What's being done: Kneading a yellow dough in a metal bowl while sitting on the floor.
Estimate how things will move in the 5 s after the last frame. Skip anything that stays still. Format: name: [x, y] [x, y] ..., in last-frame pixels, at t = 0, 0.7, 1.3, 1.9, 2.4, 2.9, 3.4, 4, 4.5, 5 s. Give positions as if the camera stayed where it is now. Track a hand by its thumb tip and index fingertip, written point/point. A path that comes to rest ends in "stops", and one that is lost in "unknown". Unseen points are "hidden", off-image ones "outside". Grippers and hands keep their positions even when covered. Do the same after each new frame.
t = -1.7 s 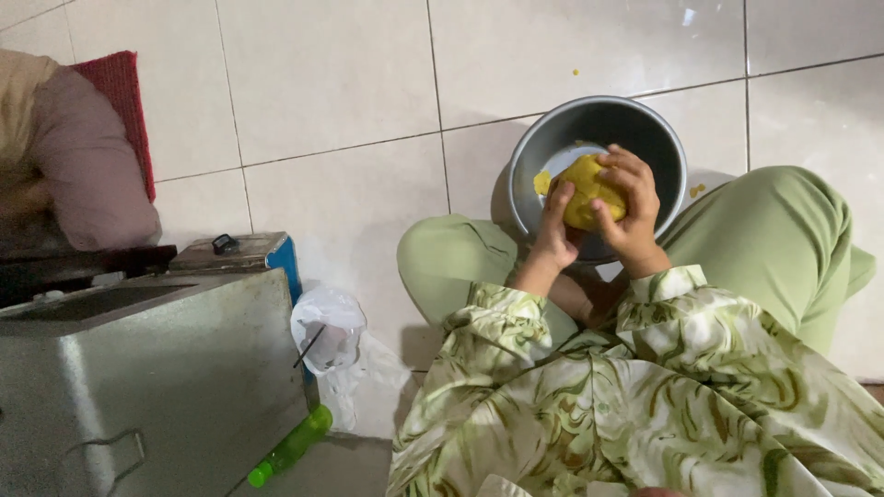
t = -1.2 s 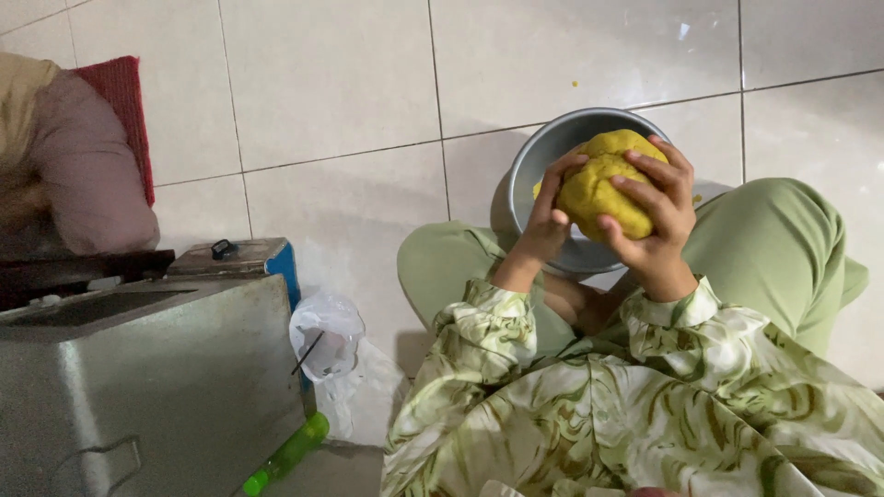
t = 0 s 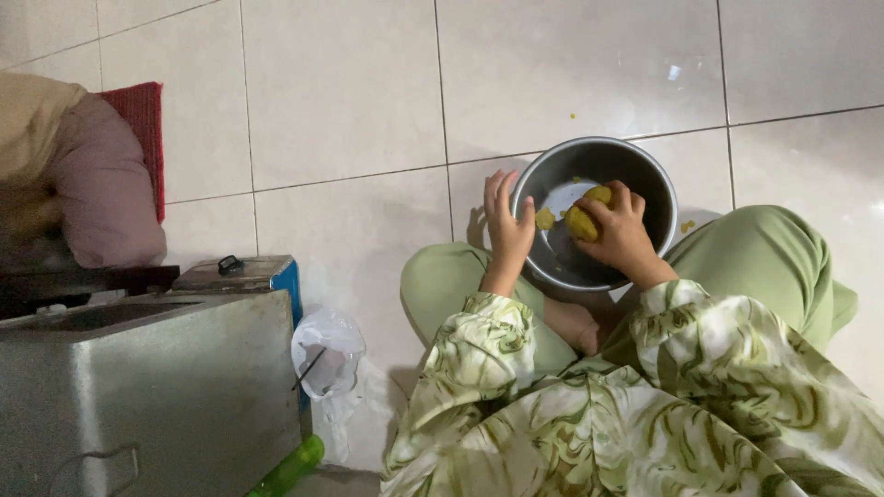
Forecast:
yellow dough ball: [590, 213] [561, 191] [572, 219] [585, 218] [575, 221] [604, 198] [579, 226] [598, 215] [595, 239] [586, 235]
left hand: [531, 196]/[517, 170] [532, 202]/[529, 170] [525, 203]/[522, 173] [527, 209]/[523, 178] [531, 212]/[526, 180] [529, 210]/[518, 182] [531, 209]/[518, 181] [555, 209]/[526, 179] [576, 208]/[583, 199] [565, 201]/[569, 200]
right hand: [581, 246]/[579, 202] [551, 223]/[552, 184] [561, 250]/[559, 215] [579, 249]/[581, 213] [559, 249]/[555, 217] [592, 200]/[622, 169] [579, 254]/[563, 224] [587, 231]/[603, 189] [604, 213]/[596, 203] [584, 213]/[587, 210]

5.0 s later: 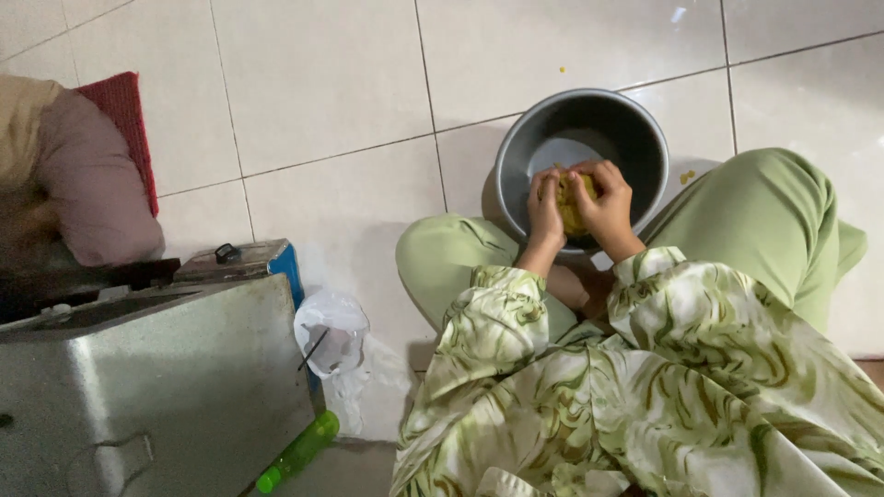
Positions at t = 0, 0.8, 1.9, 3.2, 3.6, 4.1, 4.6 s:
yellow dough ball: [575, 202] [580, 186] [575, 185] [573, 188] [573, 190] [584, 180] [580, 172]
round metal bowl: [581, 171] [581, 171] [584, 176] [585, 173] [587, 172] [592, 173] [599, 181]
left hand: [552, 169]/[557, 169] [544, 162]/[555, 143] [515, 174]/[512, 138] [517, 173]/[513, 139] [517, 174]/[511, 139] [517, 177]/[511, 139] [523, 183]/[520, 147]
right hand: [568, 177]/[572, 175] [578, 190]/[586, 143] [573, 191]/[575, 158] [564, 201]/[571, 158] [564, 226]/[568, 172] [578, 213]/[582, 167] [568, 201]/[577, 163]

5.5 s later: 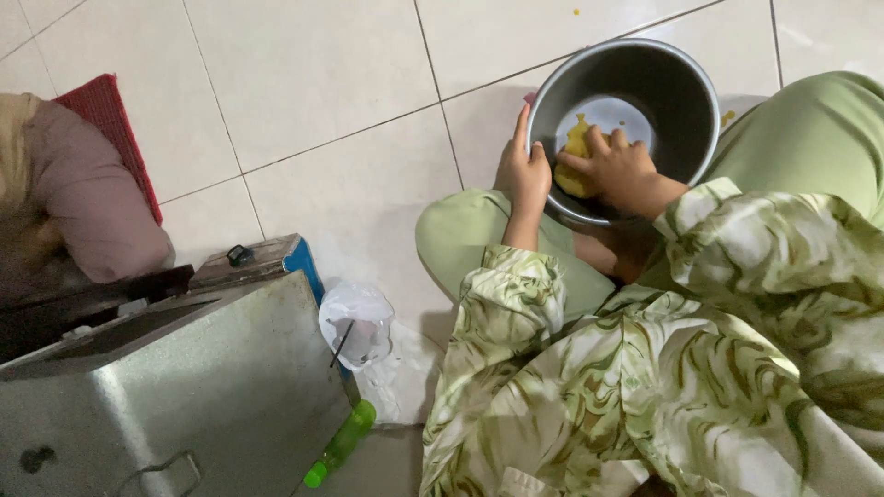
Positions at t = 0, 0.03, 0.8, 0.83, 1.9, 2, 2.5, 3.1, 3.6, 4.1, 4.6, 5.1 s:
yellow dough ball: [579, 164] [582, 165] [587, 113] [585, 114] [598, 134] [600, 136] [596, 129] [605, 151] [604, 122] [602, 158] [600, 130] [585, 132]
left hand: [537, 145]/[528, 108] [537, 145]/[529, 107] [541, 145]/[528, 106] [540, 149]/[528, 107] [537, 151]/[526, 110] [537, 151]/[526, 110] [541, 158]/[531, 117] [542, 155]/[529, 111] [543, 165]/[531, 116] [540, 154]/[531, 111] stops
right hand: [609, 188]/[567, 149] [606, 184]/[573, 148] [585, 155]/[582, 94] [584, 154]/[576, 96] [598, 163]/[599, 104] [606, 172]/[602, 116] [591, 162]/[598, 108] [610, 179]/[599, 131] [608, 151]/[604, 103] [608, 195]/[601, 155] [599, 146]/[597, 105] [597, 161]/[575, 122]

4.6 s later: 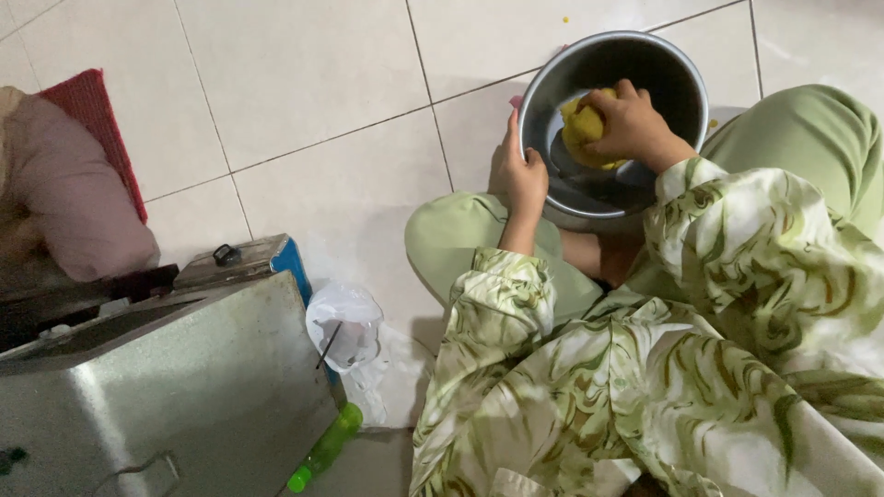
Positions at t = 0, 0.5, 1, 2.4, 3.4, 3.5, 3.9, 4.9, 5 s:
yellow dough ball: [591, 130] [576, 131] [586, 151] [611, 142] [608, 157] [604, 155] [616, 143] [611, 155] [626, 154]
round metal bowl: [612, 126] [612, 133] [614, 135] [610, 135] [607, 142] stops
left hand: [528, 152]/[514, 111] [526, 153]/[514, 113] [529, 151]/[518, 112] [611, 169]/[584, 121] [602, 180]/[585, 126] [613, 193]/[593, 124] [621, 160]/[611, 116] [631, 161]/[607, 123] [639, 169]/[620, 124]
right hand: [590, 146]/[589, 105] [588, 161]/[567, 121] [585, 164]/[580, 129] [678, 115]/[682, 88] stops

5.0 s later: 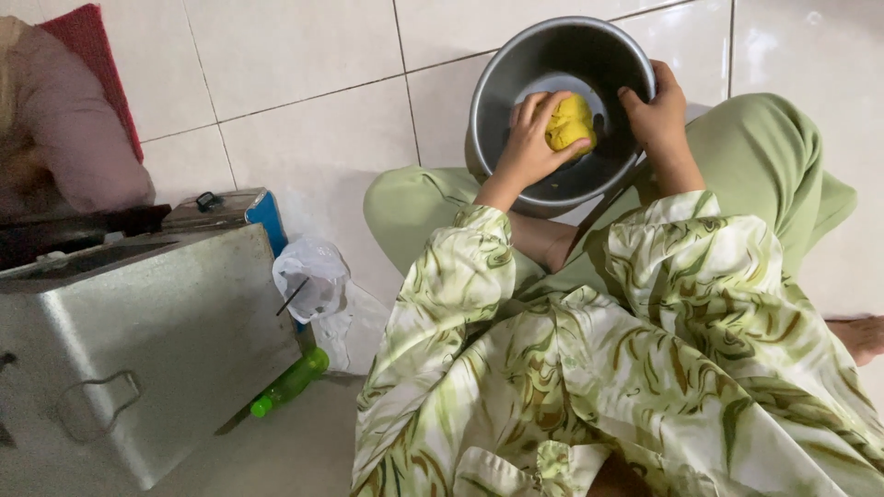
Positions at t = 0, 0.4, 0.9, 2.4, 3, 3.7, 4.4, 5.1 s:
yellow dough ball: [566, 124] [544, 128] [511, 125] [536, 93] [523, 118] [534, 99] [524, 103] [536, 123]
round metal bowl: [562, 115] [555, 104] [549, 103] [540, 81] [540, 87] [535, 87] [535, 94] [530, 100]
left hand: [588, 142]/[569, 94] [491, 106]/[491, 92] [475, 93]/[472, 75] [470, 117]/[461, 72] [472, 115]/[463, 72] [469, 118]/[463, 73] [469, 127]/[462, 82] [465, 121]/[457, 80]
right hand: [630, 94]/[639, 67] [571, 103]/[573, 71] [509, 154]/[497, 104] [526, 97]/[553, 48] [526, 156]/[518, 90] [545, 139]/[542, 66] [521, 119]/[536, 63] [526, 137]/[550, 87]

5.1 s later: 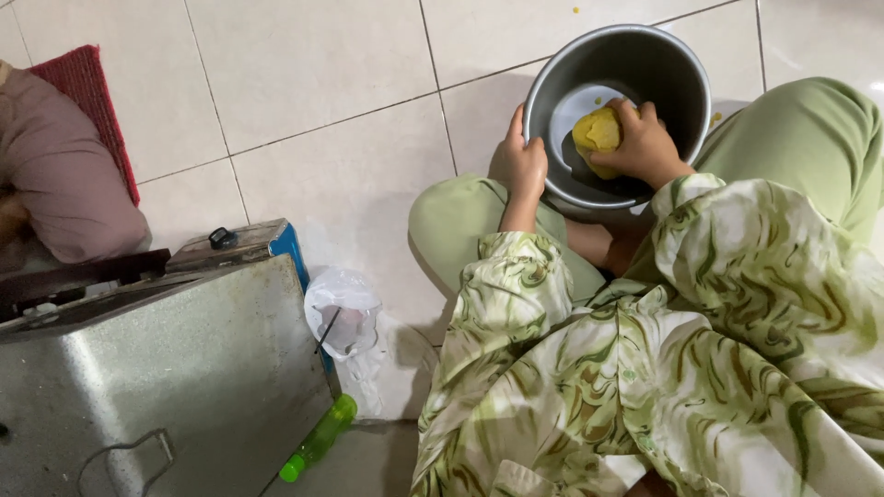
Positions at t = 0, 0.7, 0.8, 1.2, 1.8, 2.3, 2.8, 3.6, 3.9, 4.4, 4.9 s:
yellow dough ball: [599, 141] [613, 141] [617, 135] [597, 140] [595, 121] [595, 139] [602, 138] [589, 148] [597, 151] [604, 130] [603, 156]
round metal bowl: [616, 119] [622, 133] [624, 129] [624, 129] [626, 123] [627, 123] [628, 124] [622, 125] [624, 133] stops
left hand: [535, 142]/[525, 101] [539, 146]/[531, 108] [538, 146]/[530, 108] [534, 150]/[533, 107] [538, 150]/[534, 105] [538, 154]/[533, 108] [538, 152]/[533, 107] [535, 151]/[528, 107] [541, 148]/[531, 111] stops
right hand: [587, 155]/[613, 105] [597, 161]/[576, 147] [600, 154]/[581, 138] [594, 169]/[602, 109] [600, 149]/[594, 91] [600, 165]/[592, 113] [600, 154]/[606, 99] [598, 173]/[583, 125] [597, 171]/[596, 118] [603, 166]/[602, 112] [590, 153]/[608, 124]

